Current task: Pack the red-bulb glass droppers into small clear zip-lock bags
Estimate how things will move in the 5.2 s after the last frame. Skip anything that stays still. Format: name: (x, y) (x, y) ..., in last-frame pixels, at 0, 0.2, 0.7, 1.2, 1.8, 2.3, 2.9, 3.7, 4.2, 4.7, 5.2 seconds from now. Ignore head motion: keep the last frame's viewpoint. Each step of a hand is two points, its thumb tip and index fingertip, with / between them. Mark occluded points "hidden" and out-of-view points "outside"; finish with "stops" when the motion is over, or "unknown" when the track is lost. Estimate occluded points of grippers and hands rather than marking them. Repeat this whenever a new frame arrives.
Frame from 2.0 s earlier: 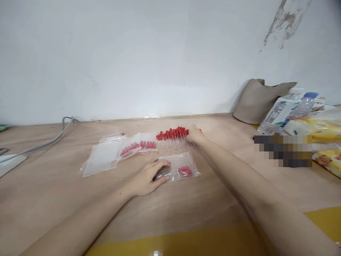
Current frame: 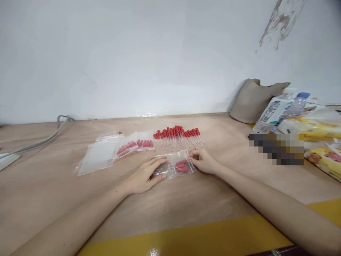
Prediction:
red-bulb glass dropper: hidden (199, 136) (200, 135) (197, 141) (192, 151) (178, 160) (172, 161) (173, 162) (173, 162) (173, 162) hidden
red-bulb glass dropper: hidden hidden hidden hidden hidden hidden (200, 136) (203, 130) (196, 144) (194, 149) (180, 158)
left hand: (165, 175)/(170, 161) (165, 175)/(170, 161) (164, 176)/(162, 171) (165, 176)/(169, 163) (165, 175)/(169, 161) (165, 175)/(169, 160) (165, 175)/(169, 162) (165, 176)/(170, 163) (165, 176)/(170, 164) (165, 176)/(169, 158) (165, 175)/(169, 158)
right hand: (186, 158)/(188, 163) (187, 159)/(186, 163) (197, 133)/(200, 130) unknown

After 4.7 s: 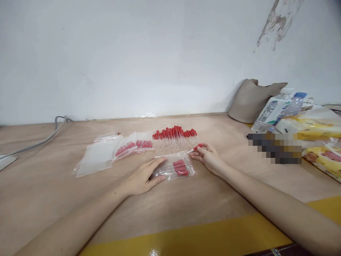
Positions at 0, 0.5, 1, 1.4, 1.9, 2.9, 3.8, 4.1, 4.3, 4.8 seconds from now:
clear zip-lock bag: (174, 166) (174, 165) (173, 165) (173, 165) (174, 141) (140, 142) stops
clear zip-lock bag: hidden hidden hidden hidden (91, 158) (104, 145) (171, 170) stops
red-bulb glass dropper: (193, 149) (179, 158) (172, 161) (171, 160) (177, 136) hidden hidden hidden hidden hidden
red-bulb glass dropper: hidden hidden hidden hidden hidden (195, 135) (194, 134) (202, 137) (200, 148) (198, 150)
left hand: (164, 176)/(168, 158) (164, 176)/(168, 158) (164, 176)/(169, 159) (164, 175)/(169, 159) (126, 145)/(125, 138) (109, 138)/(110, 135) (165, 178)/(173, 172) (163, 178)/(169, 168) (165, 181)/(172, 169) (165, 181)/(171, 167)
right hand: (196, 147)/(200, 146) (184, 158)/(188, 155) (180, 156)/(182, 157) (183, 153)/(186, 156) (188, 136)/(186, 136) (192, 133)/(192, 134) (192, 132)/(195, 136) (199, 135)/(201, 135) (195, 147)/(205, 136) (194, 149)/(201, 138)

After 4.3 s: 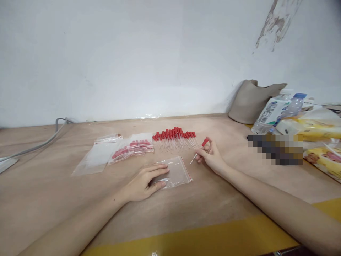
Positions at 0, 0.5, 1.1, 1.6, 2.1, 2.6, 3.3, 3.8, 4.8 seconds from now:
red-bulb glass dropper: (200, 149) (198, 152) (185, 165) (184, 171) (178, 174) (178, 177) stops
red-bulb glass dropper: hidden hidden hidden hidden hidden (196, 139) (199, 138) (202, 145) (183, 168)
right hand: (195, 148)/(205, 137) (194, 150)/(201, 140) (191, 163)/(189, 162) (189, 172)/(188, 170) (184, 163)/(189, 168) (185, 167)/(189, 163) (198, 137)/(199, 134) (200, 141)/(208, 129) (191, 169)/(187, 167)

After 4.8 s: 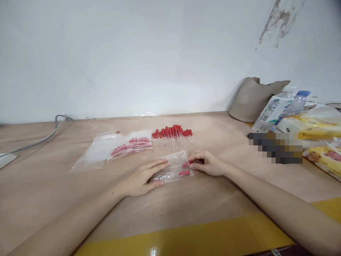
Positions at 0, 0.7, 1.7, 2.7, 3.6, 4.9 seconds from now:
red-bulb glass dropper: (182, 166) (176, 170) stops
red-bulb glass dropper: hidden hidden (198, 145) (177, 168) (174, 168) (174, 168)
red-bulb glass dropper: hidden hidden (195, 137) (195, 137) (195, 137) (202, 147)
right hand: (189, 167)/(185, 165) (194, 137)/(195, 135) (198, 143)/(202, 137) (185, 164)/(189, 164) (190, 149)/(192, 147) (201, 142)/(208, 138)

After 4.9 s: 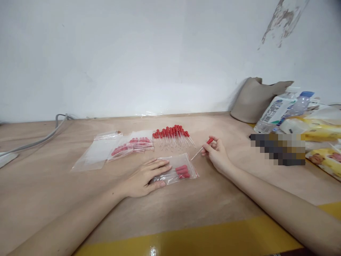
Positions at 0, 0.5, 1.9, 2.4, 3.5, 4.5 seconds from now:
red-bulb glass dropper: (203, 148) (187, 158) (174, 166) (174, 166) (174, 166) hidden
red-bulb glass dropper: hidden (190, 139) (194, 135) (202, 145) (187, 157) (172, 164)
right hand: (203, 143)/(209, 138) (193, 155)/(193, 153) (192, 135)/(192, 132) (202, 145)/(207, 136) (192, 157)/(191, 154) (187, 158)/(183, 160)

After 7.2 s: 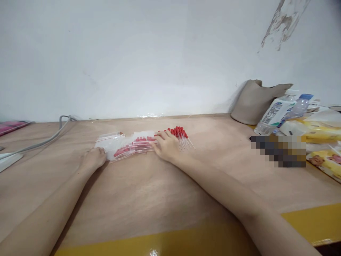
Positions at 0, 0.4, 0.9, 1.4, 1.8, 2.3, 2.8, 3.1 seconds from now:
clear zip-lock bag: (103, 147) (153, 156) (169, 170) hidden hidden hidden (170, 170) (169, 170)
red-bulb glass dropper: hidden (189, 139) (191, 138) (192, 136) (195, 135) (195, 136) (195, 140) (194, 150)
left hand: (108, 148)/(105, 149) (152, 161)/(158, 148) (162, 180)/(170, 165) unknown
right hand: (151, 143)/(153, 140) (189, 136)/(190, 137) (188, 140)/(188, 136) (190, 135)/(189, 138) (192, 136)/(191, 138) (193, 137)/(193, 137) (194, 137)/(195, 133) (192, 149)/(199, 138)

